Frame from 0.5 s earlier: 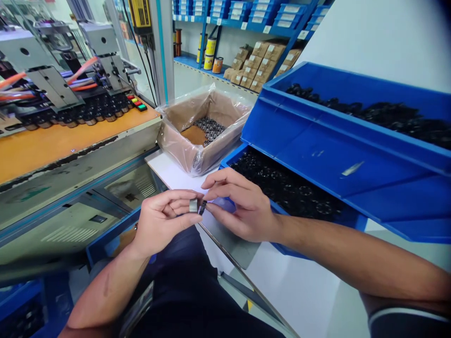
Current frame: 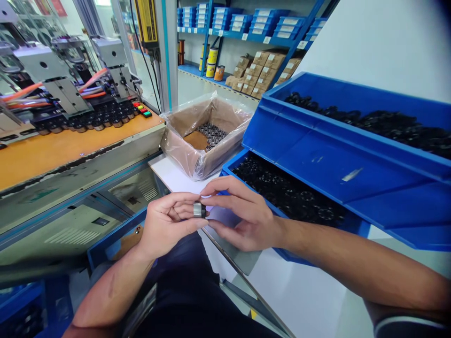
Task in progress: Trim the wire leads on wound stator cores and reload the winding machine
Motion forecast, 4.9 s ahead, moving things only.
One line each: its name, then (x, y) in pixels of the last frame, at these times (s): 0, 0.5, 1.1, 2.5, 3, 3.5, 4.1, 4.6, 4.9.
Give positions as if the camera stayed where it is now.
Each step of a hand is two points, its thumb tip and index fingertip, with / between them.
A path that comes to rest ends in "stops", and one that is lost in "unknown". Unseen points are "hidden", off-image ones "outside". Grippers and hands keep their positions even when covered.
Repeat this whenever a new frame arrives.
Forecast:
silver metal stator core: (197, 209) (197, 210) (197, 211) (180, 213) (174, 206) (177, 202) (199, 202) (202, 210) (202, 215)
black plastic insulator cap: (204, 210) (204, 211) (203, 212) (178, 208) (170, 206) (172, 202) hidden hidden hidden
black plastic insulator cap: hidden hidden hidden hidden hidden hidden (206, 201) (210, 211) (210, 215)
left hand: (209, 229)/(201, 198) (209, 227)/(202, 200) (209, 228)/(202, 200) (186, 217)/(187, 204) (188, 216)/(177, 194) (189, 214)/(182, 191) (215, 215)/(205, 192) (218, 227)/(209, 198) (214, 233)/(209, 203)

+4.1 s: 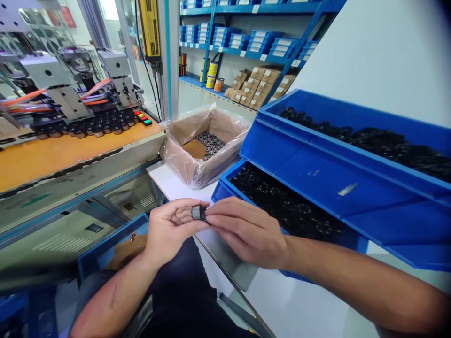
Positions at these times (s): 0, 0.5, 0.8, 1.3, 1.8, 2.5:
silver metal stator core: (196, 213) (199, 222) (199, 228) (198, 227) (206, 225) (209, 221)
black plastic insulator cap: (203, 213) (207, 223) (207, 228) (206, 229) (210, 219) (208, 213)
left hand: (212, 228)/(202, 203) (215, 241)/(206, 211) (211, 247)/(206, 216) (214, 251)/(205, 215) (221, 244)/(208, 210) (209, 228)/(205, 208)
right hand: (215, 227)/(208, 225) (221, 243)/(212, 243) (214, 238)/(210, 231) (212, 233)/(207, 226) (213, 236)/(210, 223) (217, 226)/(209, 216)

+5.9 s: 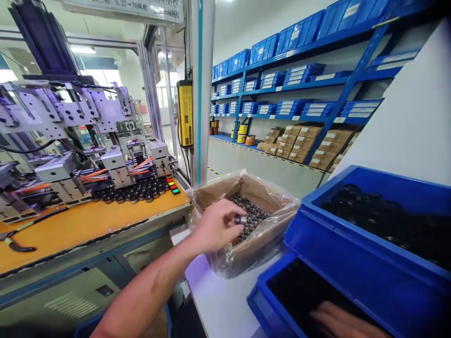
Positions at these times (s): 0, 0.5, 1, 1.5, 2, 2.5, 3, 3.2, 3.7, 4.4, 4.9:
silver metal stator core: (241, 220) (161, 336) outside outside outside outside outside outside outside outside outside
black plastic insulator cap: hidden (254, 300) outside outside outside outside outside outside outside outside outside
left hand: (241, 226)/(244, 217) outside/(166, 332) outside outside outside outside outside outside outside outside outside

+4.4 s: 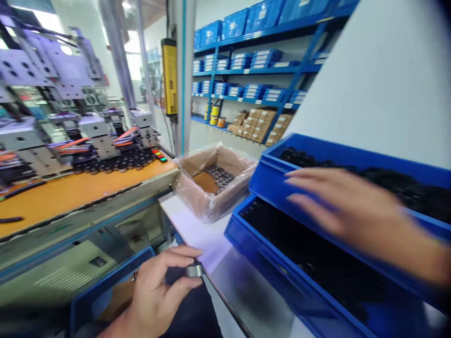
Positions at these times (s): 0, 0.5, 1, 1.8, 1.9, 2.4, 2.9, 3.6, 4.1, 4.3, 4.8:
silver metal stator core: (195, 270) (186, 261) (181, 257) (207, 269) (207, 268) (213, 272) (218, 278) (214, 273) (216, 277) stops
black plastic insulator cap: (195, 264) (181, 262) (177, 257) hidden hidden hidden hidden hidden hidden hidden hidden
black plastic insulator cap: hidden hidden (311, 177) (216, 269) (217, 269) (220, 272) (216, 269) (221, 274) (225, 282) (225, 282) (224, 277)
left hand: (199, 276)/(194, 269) (198, 275)/(191, 253) (192, 271)/(186, 248) (217, 285)/(213, 256) (216, 284)/(212, 255) (225, 288)/(214, 262) (218, 285)/(216, 263) (214, 281)/(220, 257) (215, 284)/(225, 258) (214, 285)/(226, 260) (224, 284)/(226, 259)

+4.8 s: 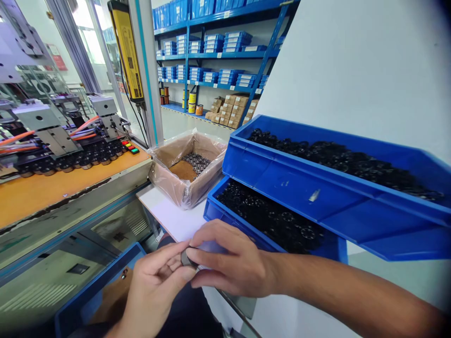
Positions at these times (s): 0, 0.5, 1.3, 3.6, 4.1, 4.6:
silver metal stator core: (187, 258) (194, 273) (191, 252) hidden hidden (172, 191)
black plastic insulator cap: (193, 259) (193, 265) (191, 244) hidden hidden hidden
left hand: (195, 265)/(196, 242) (198, 279)/(197, 263) (183, 256)/(187, 243) (196, 174)/(198, 170) unknown
right hand: (196, 279)/(192, 260) (201, 274)/(191, 263) (197, 260)/(195, 245) unknown

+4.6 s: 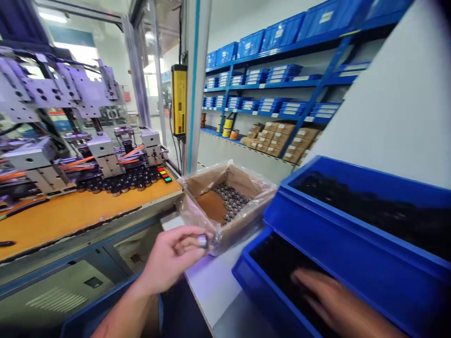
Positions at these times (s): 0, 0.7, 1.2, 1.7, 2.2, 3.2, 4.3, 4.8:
silver metal stator core: (202, 241) outside outside outside outside outside outside (147, 332)
black plastic insulator cap: hidden outside outside outside outside outside outside (141, 330)
left hand: (210, 250)/(211, 232) outside outside outside/(202, 337) outside outside outside outside/(156, 320)

